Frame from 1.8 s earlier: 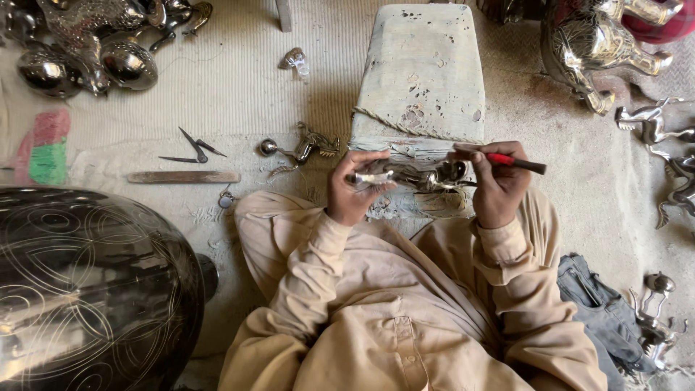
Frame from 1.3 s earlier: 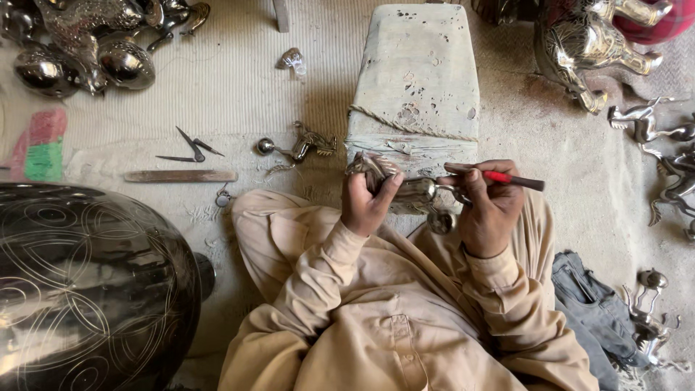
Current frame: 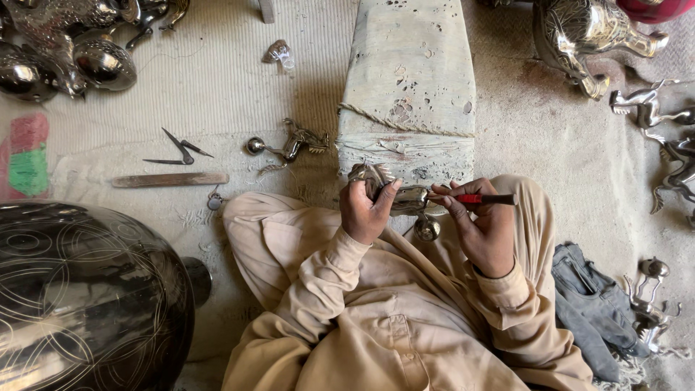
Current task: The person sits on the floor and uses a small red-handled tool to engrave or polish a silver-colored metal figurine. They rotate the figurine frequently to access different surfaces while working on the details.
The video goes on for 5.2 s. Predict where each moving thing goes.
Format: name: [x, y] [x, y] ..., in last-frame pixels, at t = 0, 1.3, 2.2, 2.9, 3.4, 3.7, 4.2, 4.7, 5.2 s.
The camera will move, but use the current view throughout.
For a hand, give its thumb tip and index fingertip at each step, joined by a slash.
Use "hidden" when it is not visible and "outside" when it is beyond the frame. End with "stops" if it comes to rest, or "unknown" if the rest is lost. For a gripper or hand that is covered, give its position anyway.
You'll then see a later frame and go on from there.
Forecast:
red-handled engraving tool: [472, 199] [461, 228] [461, 225] [466, 203] [469, 200] [472, 205] [473, 216] [465, 226] [460, 231]
left hand: [399, 182]/[382, 181] [403, 163]/[387, 169] [399, 165]/[384, 173] [400, 186]/[385, 188] [401, 185]/[384, 185] [402, 179]/[383, 185] [407, 171]/[387, 177] [406, 166]/[387, 173] [405, 166]/[390, 165]
right hand: [447, 199]/[452, 198] [444, 210]/[449, 212] [444, 216]/[444, 215] [444, 200]/[451, 198] [447, 202]/[450, 199] [448, 203]/[452, 199] [451, 206]/[456, 205] [447, 211]/[453, 212] [442, 214]/[446, 215]

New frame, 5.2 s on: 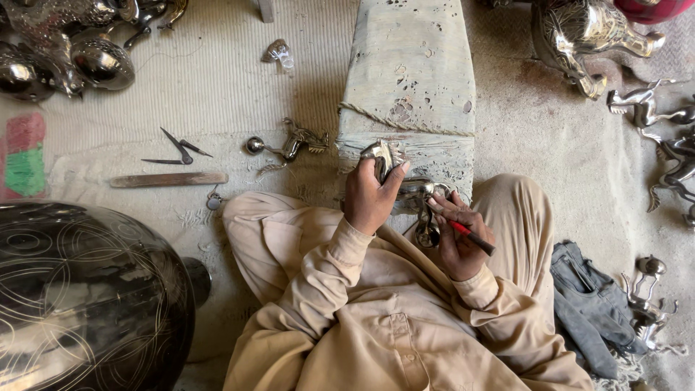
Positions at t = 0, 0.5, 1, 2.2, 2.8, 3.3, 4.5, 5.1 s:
red-handled engraving tool: [462, 229] [513, 204] [486, 133] [467, 205] [460, 204] [468, 194] [468, 224] [473, 216]
left hand: [407, 165]/[391, 164] [368, 179]/[377, 180] [391, 213]/[397, 214] [404, 216]/[395, 219] [402, 215]/[395, 216] [401, 213]/[391, 216] [394, 204]/[390, 211] [394, 201]/[389, 210]
right hand: [443, 213]/[447, 214] [495, 190]/[492, 186] [463, 128]/[471, 127] [452, 186]/[461, 198] [442, 192]/[450, 199] [446, 199]/[453, 197] [450, 229]/[450, 225] [452, 207]/[456, 208]

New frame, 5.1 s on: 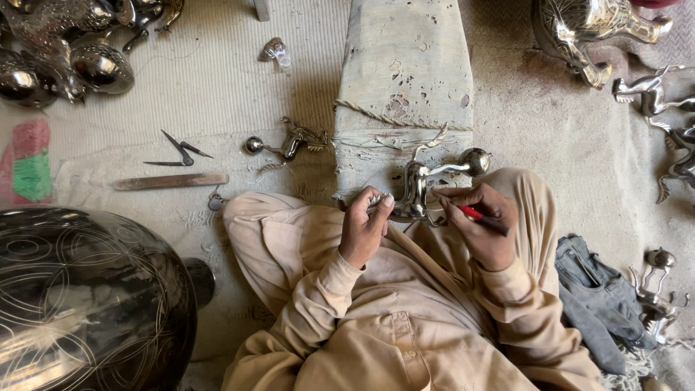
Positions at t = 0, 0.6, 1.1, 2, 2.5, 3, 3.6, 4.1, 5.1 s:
silver horse figurine with ball: [415, 185] [414, 184] [413, 184] [414, 185] [416, 186] [412, 182] [421, 171] stops
red-handled engraving tool: [470, 213] [464, 200] [460, 198] [462, 217] [461, 222] [469, 234] [492, 206] [489, 184] [490, 168]
left hand: [391, 199]/[387, 208] [394, 202]/[387, 210] [393, 202]/[386, 211] [391, 200]/[385, 212] [391, 200]/[386, 212] [385, 198]/[384, 207] [427, 228]/[421, 215] [423, 186]/[437, 157] [422, 186]/[437, 157]
right hand: [449, 204]/[453, 205] [444, 184]/[451, 191] [438, 192]/[446, 194] [440, 214]/[449, 217] [442, 226]/[450, 226] [450, 231]/[450, 228] [470, 198]/[477, 195] [468, 179]/[473, 173] [469, 172]/[475, 168]

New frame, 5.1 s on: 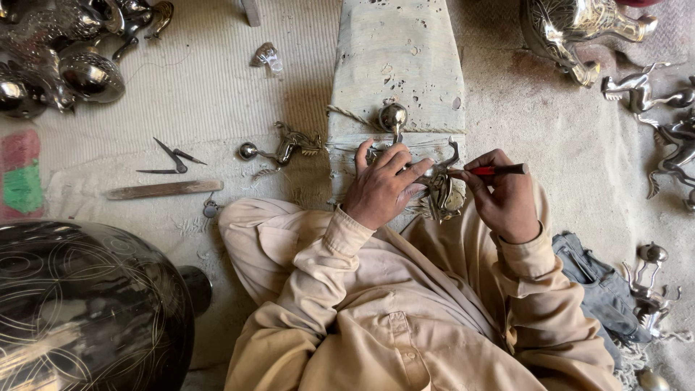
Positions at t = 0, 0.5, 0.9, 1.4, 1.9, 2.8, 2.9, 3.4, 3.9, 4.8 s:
red-handled engraving tool: [484, 171] [489, 195] [485, 212] [483, 218] [478, 190] [481, 187] [481, 190] [479, 212] [478, 224] [482, 198]
left hand: [418, 190]/[432, 161] [418, 187]/[431, 160] [420, 189]/[430, 160] [420, 189]/[430, 162] [417, 189]/[431, 162] [418, 190]/[430, 163] [418, 190]/[430, 163] [418, 189]/[431, 162] [421, 190]/[430, 163] [416, 184]/[416, 151]
right hand: [463, 175]/[469, 172] [471, 191]/[478, 185] [467, 204]/[473, 202] [464, 212]/[470, 209] [459, 185]/[463, 180] [462, 187]/[467, 182] [462, 189]/[467, 185] [463, 208]/[469, 205] [460, 214]/[465, 213] [462, 191]/[471, 188]

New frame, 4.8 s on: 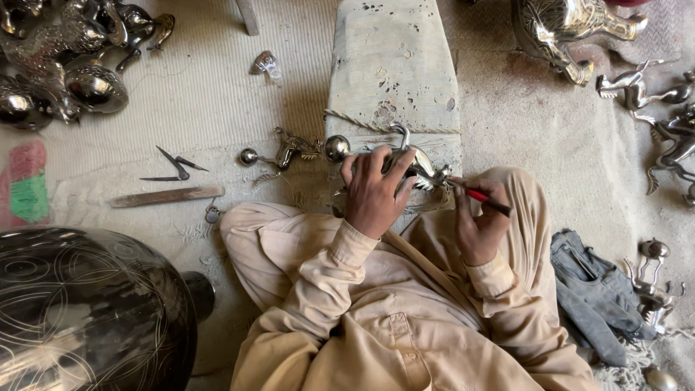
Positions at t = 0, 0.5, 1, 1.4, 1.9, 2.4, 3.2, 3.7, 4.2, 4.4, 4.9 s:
silver horse figurine with ball: [404, 166] [402, 167] [403, 166] [403, 166] [402, 166] [405, 168] [395, 168] [408, 165] [410, 182] stops
red-handled engraving tool: [477, 194] [457, 186] [457, 193] [453, 191] [456, 193] [487, 200] [466, 210] [484, 205] [472, 198] [468, 200] [466, 201]
left hand: [412, 183]/[411, 151] [417, 189]/[414, 146] [417, 188]/[416, 147] [418, 187]/[415, 146] [416, 188]/[414, 146] [403, 184]/[414, 141] [395, 172]/[374, 131] [407, 174]/[389, 134] [414, 195]/[390, 150] [411, 196]/[381, 156] [410, 196]/[382, 158]
right hand: [458, 188]/[466, 185] [444, 179]/[450, 175] [439, 188]/[446, 182] [440, 185]/[445, 178] [441, 184]/[448, 179] [471, 189]/[477, 188] [443, 200]/[452, 199] [457, 191]/[468, 188] [439, 185]/[450, 191] [438, 187]/[448, 194] [435, 188]/[444, 196]

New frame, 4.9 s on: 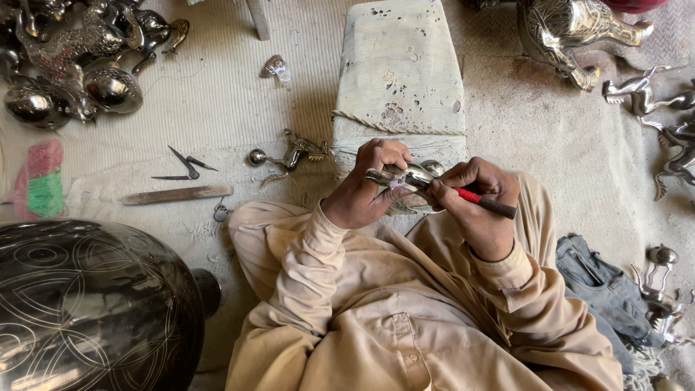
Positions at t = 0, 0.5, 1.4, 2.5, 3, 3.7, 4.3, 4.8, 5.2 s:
red-handled engraving tool: [468, 195] [466, 200] [458, 215] [478, 183] [477, 176] [475, 179] [481, 188] [478, 225] [484, 215]
left hand: [413, 191]/[384, 150] [414, 191]/[385, 150] [416, 193]/[390, 149] [418, 204]/[415, 149] [420, 206]/[419, 152] [419, 205]/[416, 152] [419, 204]/[412, 152] [424, 208]/[407, 155] [426, 210]/[410, 165]
right hand: [437, 183]/[447, 191] [436, 187]/[451, 198] [429, 198]/[454, 210] [449, 180]/[457, 176] [451, 179]/[456, 175] [445, 179]/[457, 178] [449, 186]/[460, 189] [451, 209]/[464, 211] [453, 197]/[465, 203]

